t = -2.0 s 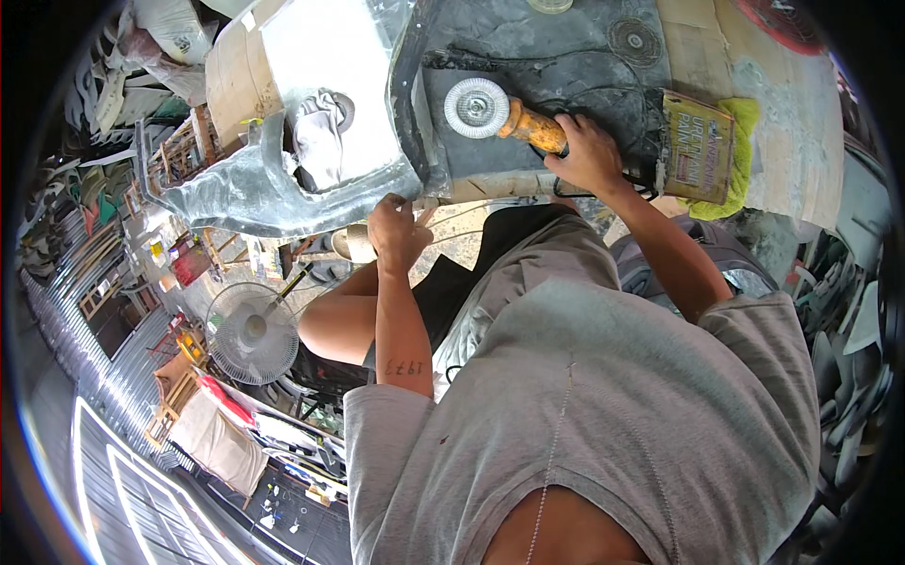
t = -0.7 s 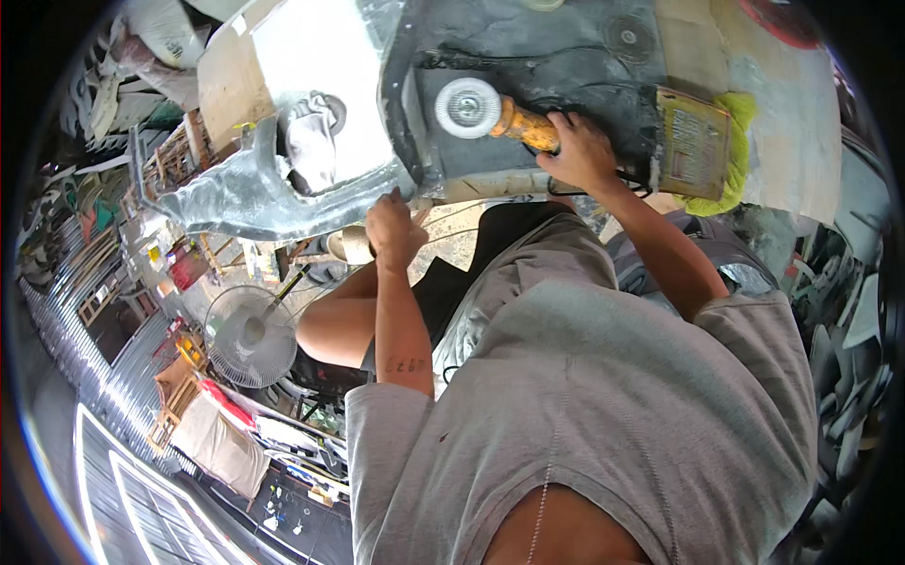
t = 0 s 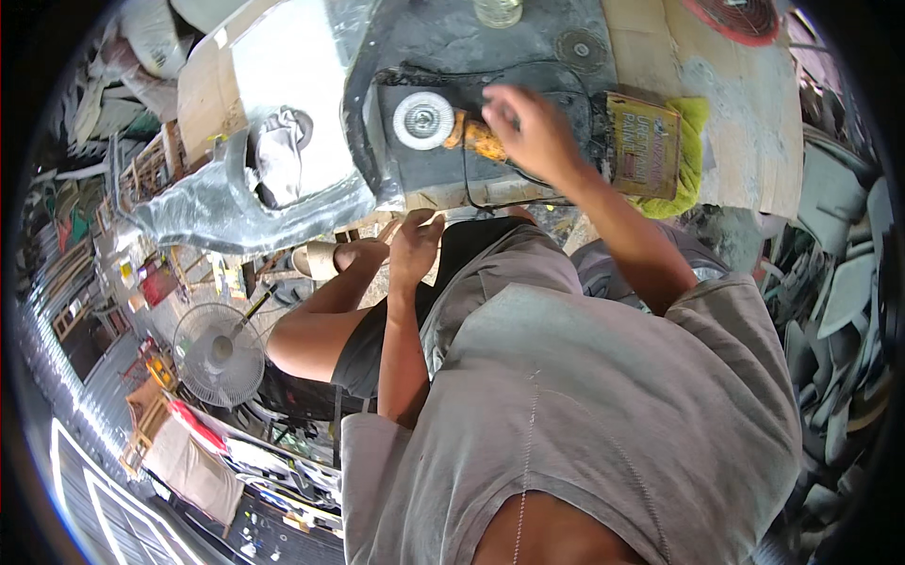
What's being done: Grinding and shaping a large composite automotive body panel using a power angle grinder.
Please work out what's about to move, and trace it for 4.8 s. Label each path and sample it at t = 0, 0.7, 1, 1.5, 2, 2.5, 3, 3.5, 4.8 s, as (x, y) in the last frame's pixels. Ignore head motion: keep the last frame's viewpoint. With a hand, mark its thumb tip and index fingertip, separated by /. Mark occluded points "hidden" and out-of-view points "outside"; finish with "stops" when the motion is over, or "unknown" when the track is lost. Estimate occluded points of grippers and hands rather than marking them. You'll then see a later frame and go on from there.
black power plug with cord: hidden hidden hidden hidden hidden hidden (466, 339) (516, 300) (390, 344)
left hand: (435, 219)/(425, 215) (457, 296)/(442, 288) (464, 297)/(452, 288) (414, 344)/(415, 348) (434, 383)/(438, 387) (448, 370)/(454, 369) (459, 347)/(458, 331) (464, 246)/(461, 245) (393, 346)/(372, 341)
right hand: (483, 118)/(483, 95) (488, 54)/(491, 51) (681, 89)/(656, 90) outside outside (515, 344)/(511, 345) (463, 356)/(469, 350) (516, 313)/(514, 309) (397, 351)/(399, 344)

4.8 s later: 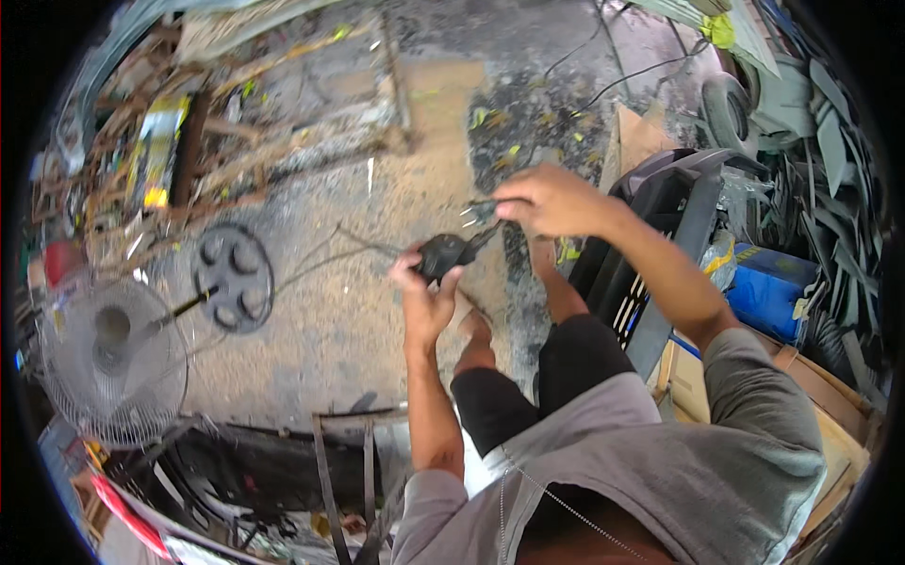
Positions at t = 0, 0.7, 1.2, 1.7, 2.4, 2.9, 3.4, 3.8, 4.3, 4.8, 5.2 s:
black power plug with cord: (484, 209) (486, 323) (510, 375) (533, 412) (597, 427) (551, 204) (554, 143) hidden hidden hidden hidden
black extension cord socket: (443, 256) (453, 342) (468, 399) (499, 444) (555, 454) (538, 205) (543, 144) hidden hidden hidden hidden
left hand: (456, 270)/(417, 256) (466, 358)/(429, 328) (488, 408)/(450, 382) (516, 453)/(480, 431) (559, 462)/(547, 436) (449, 402)/(437, 390) (500, 468)/(501, 474) (424, 329)/(425, 327) (392, 330)/(398, 330) (517, 363)/(525, 365) (584, 125)/(547, 130)
right hand: (504, 214)/(503, 206) (507, 323)/(508, 308) (527, 388)/(522, 355) (554, 425)/(554, 399) (610, 440)/(609, 414) (564, 232)/(556, 223) (569, 163)/(570, 163) (621, 141)/(617, 136) outside outside outside

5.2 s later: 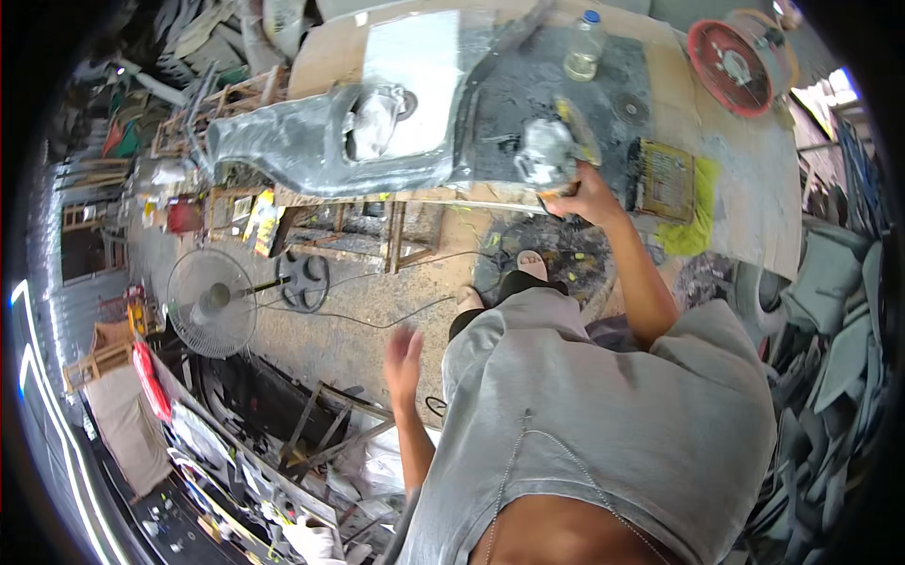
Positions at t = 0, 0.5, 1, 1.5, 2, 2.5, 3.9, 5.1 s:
orange angle grinder: (553, 172) (548, 257) (511, 312) (466, 335) (484, 299) (521, 209) (530, 81) (529, 53)
left hand: (423, 339)/(415, 330) (544, 305)/(525, 272) (462, 333)/(458, 324) (486, 382)/(450, 355) (464, 365)/(452, 344) (527, 316)/(513, 267) (470, 432)/(476, 436) (482, 420)/(489, 422)
right hand: (551, 204)/(545, 171) (532, 309)/(523, 237) (487, 309)/(506, 277) (444, 336)/(459, 306) (465, 299)/(475, 275) (498, 228)/(504, 212) (546, 115)/(538, 101) (539, 69)/(544, 72)

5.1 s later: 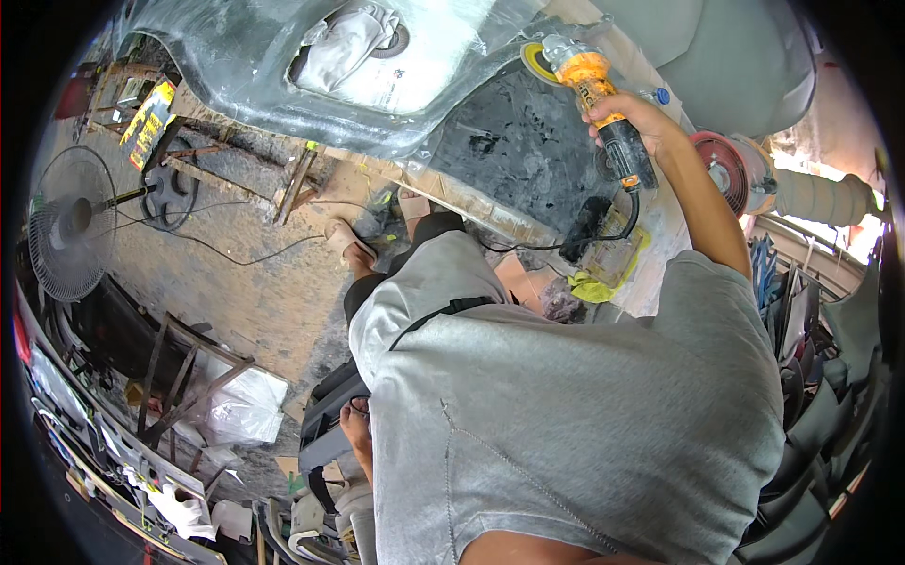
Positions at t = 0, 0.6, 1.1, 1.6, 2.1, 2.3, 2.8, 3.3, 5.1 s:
orange angle grinder: (595, 96) (518, 155) (472, 197) (455, 208) (491, 172) (488, 175) (560, 130) (506, 144) (496, 201)
left hand: (356, 398)/(362, 400) (332, 380)/(335, 382) (318, 385)/(320, 384) (309, 380)/(314, 380) (310, 377)/(315, 377) (319, 372)/(323, 374) (379, 305)/(362, 284) (452, 264)/(456, 219) (518, 213)/(505, 196)
right hand: (589, 114)/(585, 113) (517, 185)/(526, 147) (474, 223)/(490, 189) (456, 230)/(471, 198) (481, 200)/(505, 160) (484, 199)/(504, 168) (527, 160)/(538, 131) (469, 186)/(489, 130) (494, 248)/(498, 217)

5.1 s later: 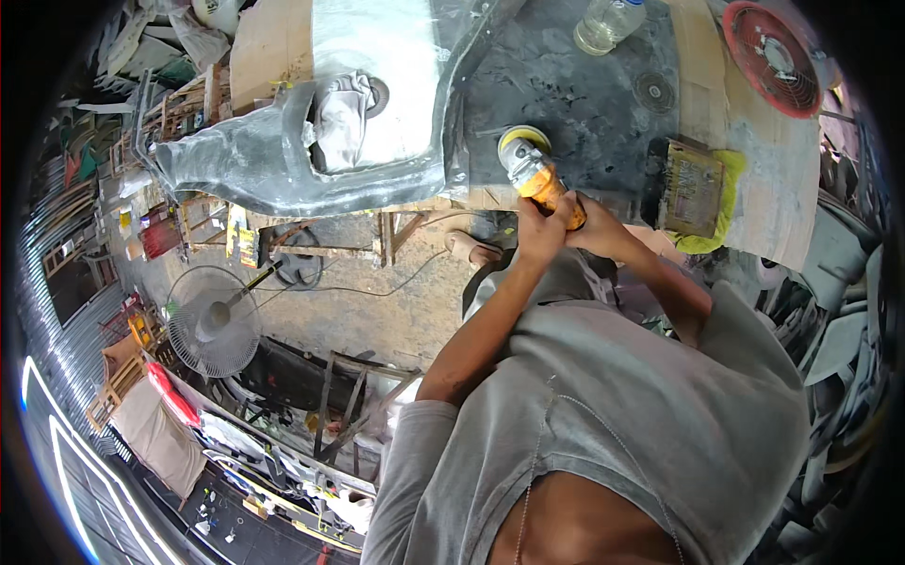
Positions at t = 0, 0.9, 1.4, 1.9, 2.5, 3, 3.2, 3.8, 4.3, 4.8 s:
orange angle grinder: (546, 189) (560, 205) (548, 224) (547, 221) (559, 223) (543, 235) (459, 259) (264, 409) (239, 450) (241, 478)
left hand: (569, 195)/(553, 181) (577, 210)/(566, 201) (555, 213)/(553, 209) (557, 214)/(554, 208) (574, 219)/(571, 209) (556, 235)/(550, 214) (468, 258)/(443, 236) (304, 377)/(227, 397) (292, 419)/(202, 429) (291, 443)/(207, 469)
right hand: (561, 238)/(559, 203) (580, 254)/(573, 227) (572, 261)/(565, 230) (572, 262)/(563, 228) (581, 269)/(572, 245) (551, 281)/(560, 252) (490, 304)/(495, 258) (239, 422)/(205, 402) (267, 490)/(181, 470) (291, 501)/(221, 532)

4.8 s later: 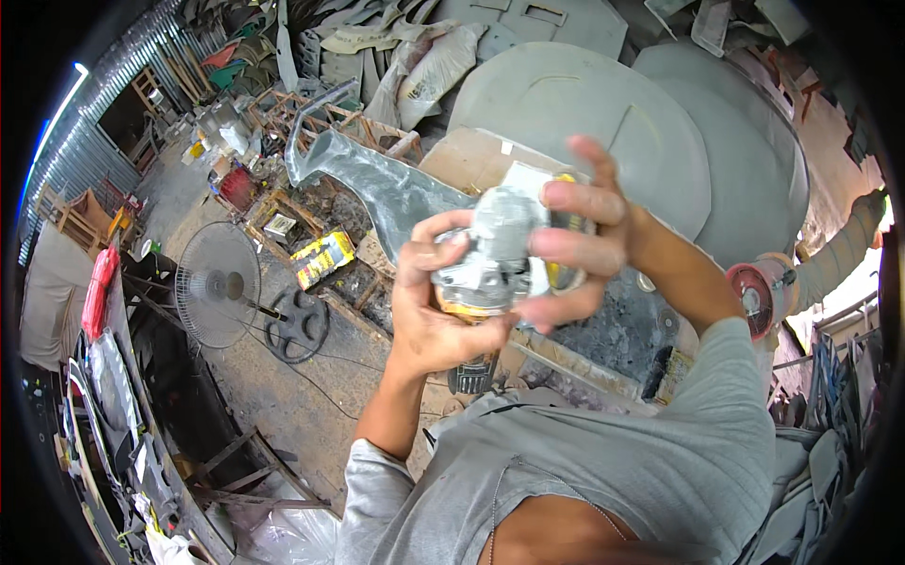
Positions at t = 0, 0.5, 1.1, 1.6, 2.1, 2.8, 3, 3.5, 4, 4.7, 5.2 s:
orange angle grinder: (484, 282) (488, 283) (523, 278) (489, 321) (445, 330) (447, 339) (562, 362) (648, 402) (614, 433) (411, 364) (435, 348)
left hand: (517, 315)/(458, 243) (525, 309)/(477, 240) (548, 303)/(506, 225) (528, 346)/(472, 217) (482, 348)/(438, 251) (485, 354)/(417, 292) (531, 444)/(520, 367) (573, 450)/(601, 427) (548, 476)/(570, 434) (390, 423)/(392, 392) (213, 438)/(212, 431)
right hand: (557, 314)/(550, 240) (591, 243)/(550, 163) (594, 240)/(615, 155) (568, 325)/(558, 277) (512, 353)/(495, 222) (443, 384)/(472, 346) (526, 392)/(539, 362) (625, 410)/(629, 393) (589, 436)/(602, 416) (388, 370)/(408, 359) (415, 355)/(436, 349)

